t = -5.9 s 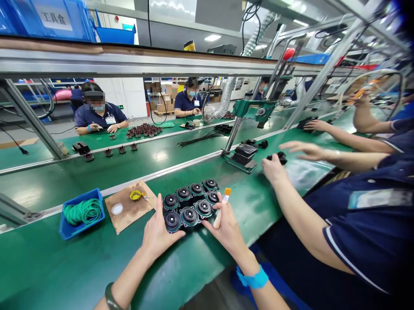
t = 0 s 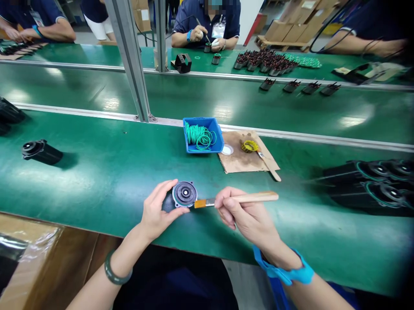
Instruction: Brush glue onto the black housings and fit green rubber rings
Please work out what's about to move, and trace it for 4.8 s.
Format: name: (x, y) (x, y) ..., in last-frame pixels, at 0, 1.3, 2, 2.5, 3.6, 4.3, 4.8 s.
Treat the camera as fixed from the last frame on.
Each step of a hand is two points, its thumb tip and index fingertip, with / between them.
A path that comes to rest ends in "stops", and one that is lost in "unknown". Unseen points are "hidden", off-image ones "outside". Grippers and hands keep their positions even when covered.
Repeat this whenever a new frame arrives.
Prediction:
wooden-handled glue brush: (234, 200) (221, 188) (232, 227) (234, 199) (295, 234) (346, 264) (309, 244)
black housing: (184, 195) (190, 204) (196, 204) (200, 208) (195, 204) (380, 160) (362, 165)
green rubber ring: (185, 194) (195, 204) (200, 200) (203, 206) (192, 200) hidden hidden
left hand: (189, 208)/(178, 182) (197, 218)/(181, 191) (201, 213)/(187, 189) (201, 215)/(190, 193) (195, 211)/(183, 183) (349, 172)/(352, 135) (118, 144)/(92, 111)
right hand: (222, 196)/(216, 208) (202, 185)/(205, 203) (216, 223)/(214, 235) (215, 195)/(214, 211) (290, 228)/(263, 228) (346, 277)/(332, 261) unknown

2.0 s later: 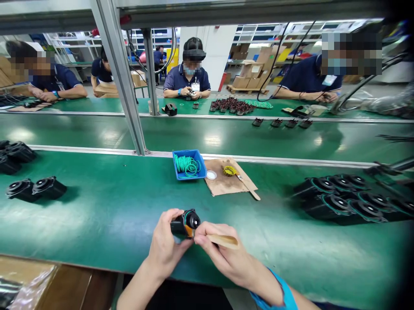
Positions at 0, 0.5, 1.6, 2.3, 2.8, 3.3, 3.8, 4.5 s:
wooden-handled glue brush: (212, 238) (212, 215) (263, 243) (323, 276) (283, 255) (241, 233) (195, 160) (201, 213)
black housing: (186, 223) (189, 227) (187, 225) (320, 180) (308, 184) (295, 188) stops
black housing: (49, 188) (49, 188) (49, 188) (49, 188) (49, 188) (63, 184) (170, 213) (185, 230)
black housing: (22, 190) (22, 190) (22, 190) (22, 190) (22, 190) (40, 185) (152, 203) (152, 205)
left hand: (193, 234)/(179, 212) (194, 236)/(182, 215) (189, 234)/(177, 207) (309, 190)/(298, 161) (121, 175)/(104, 151) (76, 184)/(63, 179) (175, 226)/(164, 200) (189, 249)/(175, 217)
right hand: (199, 234)/(201, 249) (198, 212)/(200, 228) (257, 237)/(241, 241) (327, 290)/(311, 275) unknown

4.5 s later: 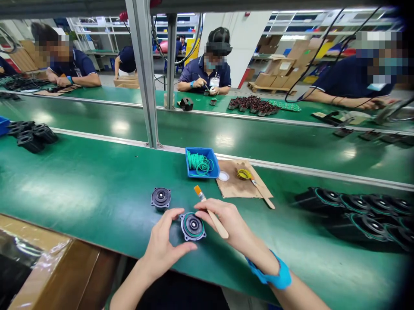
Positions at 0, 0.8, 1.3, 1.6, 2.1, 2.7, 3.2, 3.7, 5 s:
wooden-handled glue brush: (211, 212) (221, 240) (219, 256) (269, 232) (237, 237) (235, 223) (233, 231) (229, 263) (261, 238)
black housing: (192, 226) (193, 226) (193, 226) (193, 226) (193, 227) (194, 230) (201, 238) (198, 231) (243, 242)
green rubber ring: (193, 226) (194, 227) (193, 225) (193, 226) (194, 226) (194, 230) (204, 240) (202, 230) (240, 238)
left hand: (195, 245)/(183, 212) (194, 241)/(186, 228) (187, 238)/(195, 243) (195, 239)/(180, 210) (194, 239)/(184, 214) (196, 244)/(186, 217) (207, 249)/(199, 224) (200, 240)/(194, 220) (210, 254)/(200, 224)
right hand: (198, 212)/(196, 213) (201, 237)/(210, 244) (207, 247)/(202, 253) (254, 225)/(238, 221) (229, 231)/(223, 243) (226, 221)/(223, 235) (221, 228)/(218, 239) (222, 259)/(214, 265) (236, 247)/(249, 245)

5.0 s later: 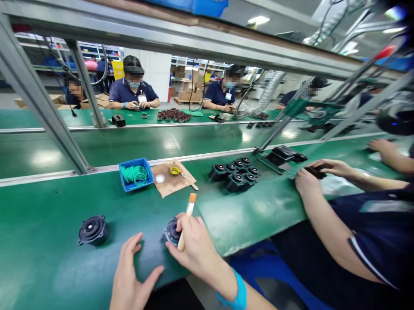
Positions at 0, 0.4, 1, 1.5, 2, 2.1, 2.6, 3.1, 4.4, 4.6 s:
wooden-handled glue brush: (186, 221) (229, 180) (148, 170) (147, 165) (130, 211) (134, 215) (135, 219) (132, 217) (168, 202) (160, 205)
black housing: (173, 232) (217, 189) (220, 188) stops
black housing: (94, 231) (94, 231) (111, 242) (114, 245) (112, 246) (112, 247) (110, 245) (110, 241) (125, 236) (128, 235)
green rubber ring: hidden hidden hidden (139, 179) (112, 246) (111, 247) (115, 245) (116, 241) (130, 233) (132, 234)
left hand: (155, 261)/(141, 237) (102, 256)/(67, 238) (118, 251)/(102, 223) (121, 255)/(105, 231) (123, 260)/(103, 236) (122, 260)/(105, 239) (109, 245)/(103, 226) (105, 232)/(104, 223) (141, 244)/(120, 221) (141, 246)/(123, 225)
right hand: (173, 240)/(178, 233) (216, 187)/(223, 186) (146, 176)/(145, 180) (146, 170)/(145, 173) (116, 230)/(126, 225) (119, 236)/(128, 229) (125, 238)/(130, 234) (121, 250)/(127, 232) (175, 198)/(157, 193) (153, 207)/(151, 214)

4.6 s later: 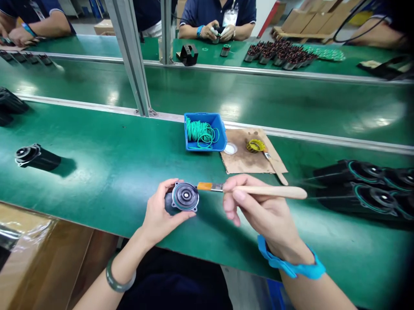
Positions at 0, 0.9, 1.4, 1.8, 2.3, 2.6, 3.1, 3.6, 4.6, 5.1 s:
wooden-handled glue brush: (251, 189) (235, 190) (243, 200) (250, 213) (251, 209) (251, 202) (237, 246) (264, 200) (221, 138) (210, 123)
black housing: (183, 197) (184, 200) (190, 209) (196, 209) (196, 211) (195, 209) (191, 205) (183, 206) (337, 162) (323, 167)
black housing: (38, 158) (38, 158) (38, 158) (38, 158) (38, 158) (38, 158) (38, 158) (38, 158) (38, 158) (41, 166)
green rubber ring: (186, 196) (187, 198) (194, 209) (202, 210) (203, 213) (203, 211) (197, 206) (185, 207) hidden hidden
left hand: (193, 212)/(178, 182) (195, 214)/(177, 186) (202, 222)/(189, 196) (204, 215)/(195, 197) (200, 214)/(196, 202) (199, 211)/(197, 201) (199, 212)/(190, 196) (195, 231)/(179, 193) (172, 213)/(177, 190) (48, 150)/(21, 145)
right hand: (238, 188)/(227, 192) (219, 189)/(215, 211) (223, 196)/(217, 209) (226, 206)/(218, 220) (230, 204)/(221, 220) (231, 197)/(224, 217) (222, 241)/(214, 254) (247, 194)/(226, 196) (322, 155)/(341, 157) (207, 135)/(207, 137)

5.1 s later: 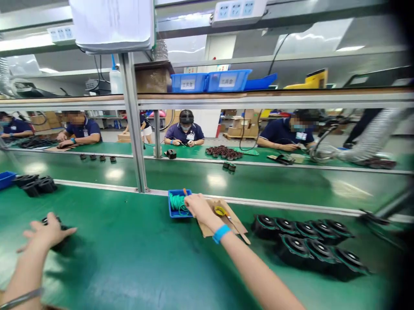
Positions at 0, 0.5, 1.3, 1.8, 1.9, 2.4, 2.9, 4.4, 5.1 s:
wooden-handled glue brush: (188, 198) (189, 197) (180, 245) (191, 279) (193, 285) (194, 299) (223, 209) (233, 205) (208, 259)
black housing: (57, 234) (94, 248) (169, 277) (170, 277) stops
right hand: (187, 206)/(187, 208) (185, 204)/(187, 206) (169, 255)/(174, 256) (176, 281)/(183, 285) (178, 282)/(185, 291) (182, 290)/(184, 304) (217, 207)/(212, 210) (229, 200)/(230, 211) (203, 252)/(203, 266)

